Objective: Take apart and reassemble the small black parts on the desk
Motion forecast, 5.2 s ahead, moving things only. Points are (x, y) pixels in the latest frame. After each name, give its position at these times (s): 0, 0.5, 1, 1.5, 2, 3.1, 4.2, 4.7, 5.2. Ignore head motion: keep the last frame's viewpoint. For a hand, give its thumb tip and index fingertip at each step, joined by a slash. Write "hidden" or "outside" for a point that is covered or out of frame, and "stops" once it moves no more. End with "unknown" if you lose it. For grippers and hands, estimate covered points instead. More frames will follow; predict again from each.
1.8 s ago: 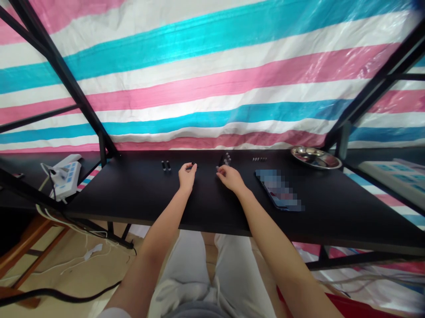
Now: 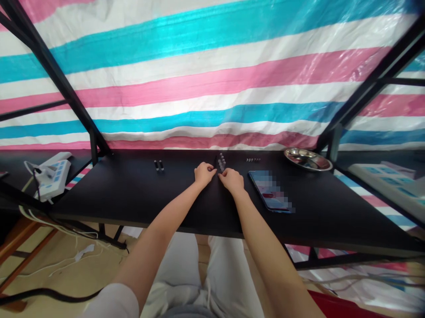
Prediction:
small black cap: (161, 164) (161, 164) (161, 164) (161, 164) (159, 163) (198, 172) (194, 171) (194, 171) (183, 166)
small clear tube: (162, 169) (162, 169) (162, 169) (162, 169) hidden (203, 172) (201, 173) (201, 173) (210, 167)
left hand: (216, 170)/(214, 169) (216, 171)/(214, 170) (216, 171)/(214, 171) (185, 170)/(180, 159) (171, 167)/(167, 159) (197, 174)/(199, 169) (197, 170)/(196, 170) (196, 168)/(194, 170) (189, 165)/(186, 166)
right hand: (220, 175)/(222, 178) (219, 175)/(221, 178) (219, 175)/(222, 178) (210, 176)/(213, 180) (208, 176)/(212, 182) (203, 175)/(201, 174) (202, 176)/(202, 177) (202, 176)/(200, 174) (212, 177)/(211, 176)

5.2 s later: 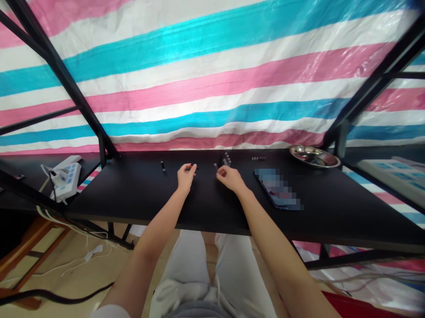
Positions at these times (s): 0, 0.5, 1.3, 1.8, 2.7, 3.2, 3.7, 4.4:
small black cap: (190, 166) (196, 171) (218, 167) (219, 171) hidden hidden hidden hidden
small clear tube: (216, 166) (229, 170) (229, 170) (227, 171) hidden hidden hidden hidden
small black cap: (163, 165) (163, 165) (163, 165) (163, 165) (163, 165) (166, 165) (201, 171) (203, 172)
small clear tube: (164, 170) (164, 170) (164, 170) (164, 170) hidden hidden (204, 173) (207, 175)
left hand: (196, 165)/(193, 166) (203, 170)/(200, 170) (222, 169)/(219, 169) (221, 173)/(218, 173) (173, 164)/(156, 168) (172, 162)/(171, 162) (202, 168)/(204, 170) (205, 172)/(206, 173)
right hand: (219, 176)/(218, 175) (228, 172)/(229, 173) (227, 174)/(232, 177) (224, 176)/(228, 179) (215, 177)/(221, 181) (215, 177)/(221, 181) (210, 175)/(210, 175) (208, 177)/(206, 177)

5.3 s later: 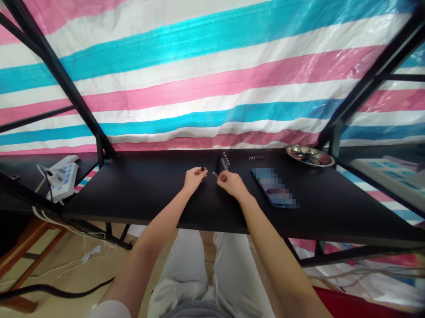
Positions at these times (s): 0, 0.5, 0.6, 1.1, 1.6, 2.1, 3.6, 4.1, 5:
small black cap: (203, 170) (216, 173) (216, 173) (216, 175) (216, 174) (218, 173) (217, 169) (218, 170) (214, 168)
small clear tube: (215, 175) (227, 173) (227, 174) (228, 175) (228, 175) (228, 175) (223, 175) (221, 175) (217, 173)
left hand: (208, 171)/(207, 170) (223, 173)/(219, 174) (222, 172)/(219, 173) (221, 178)/(215, 174) (216, 175)/(218, 168) (216, 175)/(219, 172) (216, 170)/(218, 167) (219, 173)/(221, 169) (220, 174)/(217, 176)
right hand: (219, 181)/(219, 181) (227, 175)/(228, 176) (226, 175)/(228, 176) (227, 177)/(230, 176) (227, 177)/(230, 176) (227, 177)/(229, 176) (222, 178)/(222, 179) (221, 177)/(223, 179) (220, 175)/(220, 178)

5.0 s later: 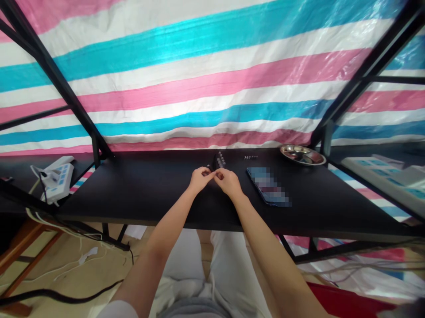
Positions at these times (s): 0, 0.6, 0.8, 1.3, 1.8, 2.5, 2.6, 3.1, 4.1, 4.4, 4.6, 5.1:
small black cap: (209, 168) (167, 162) (158, 163) (159, 166) stops
small clear tube: (212, 172) hidden hidden hidden hidden hidden hidden hidden (162, 170) stops
left hand: (215, 173)/(212, 175) (172, 165)/(170, 167) (161, 167)/(159, 170) (162, 171)/(160, 172) (161, 172)/(160, 173) (163, 171)/(161, 171) (163, 171)/(160, 171) (177, 173)/(179, 170) (208, 174)/(207, 174) (203, 170)/(204, 170) (204, 170)/(204, 170) (206, 171)/(209, 168)
right hand: (215, 175)/(215, 177) (212, 178)/(210, 178) (212, 178)/(210, 178) (220, 170)/(219, 172) (230, 157)/(229, 157) (227, 173)/(227, 174) (227, 176)/(227, 175) (224, 174)/(225, 173) (222, 172)/(222, 173) (217, 176)/(218, 177) stops

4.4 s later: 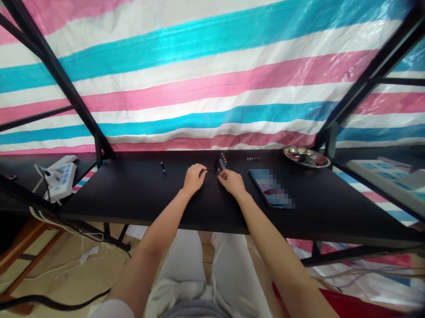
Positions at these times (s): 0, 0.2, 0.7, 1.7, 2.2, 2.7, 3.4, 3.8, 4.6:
small black cap: (206, 170) (206, 170) (210, 170) (209, 173) (209, 174) (172, 162) (169, 165) stops
small clear tube: (219, 172) (218, 171) (218, 172) (214, 176) (209, 179) (173, 167) (170, 170) stops
left hand: (206, 171)/(206, 171) (207, 171)/(207, 171) (209, 172)/(212, 169) (207, 173)/(208, 173) (209, 173)/(209, 175) (171, 158)/(172, 160) (167, 162)/(168, 163) (167, 162)/(167, 163) (205, 178)/(213, 165)
right hand: (220, 177)/(221, 178) (220, 177)/(220, 178) (219, 177)/(220, 179) (215, 178)/(216, 179) (208, 180)/(211, 182) (206, 182)/(210, 184) (206, 181)/(210, 184) (207, 180)/(212, 184) (224, 174)/(225, 172)

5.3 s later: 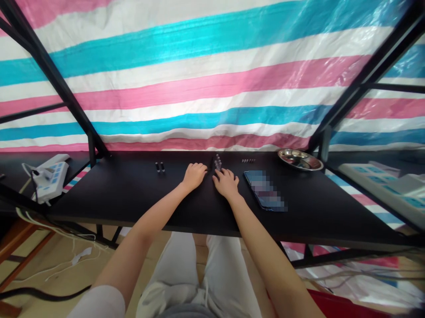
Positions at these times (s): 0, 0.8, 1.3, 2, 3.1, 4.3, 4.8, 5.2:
small black cap: (207, 169) (188, 171) (189, 172) (193, 176) (167, 163) stops
small clear tube: (218, 169) (202, 170) (202, 172) (200, 177) (168, 169) stops
left hand: (206, 171)/(206, 171) (188, 172)/(188, 170) (190, 174)/(190, 171) (196, 178)/(195, 175) (168, 163)/(168, 162) (168, 165)/(166, 164) (172, 155)/(174, 153) (206, 173)/(213, 159)
right hand: (214, 176)/(215, 170) (208, 174)/(205, 174) (210, 172)/(208, 172) (205, 174)/(205, 173) (203, 178)/(202, 178) (203, 178)/(202, 180) (210, 177)/(208, 179) (215, 175)/(218, 168)

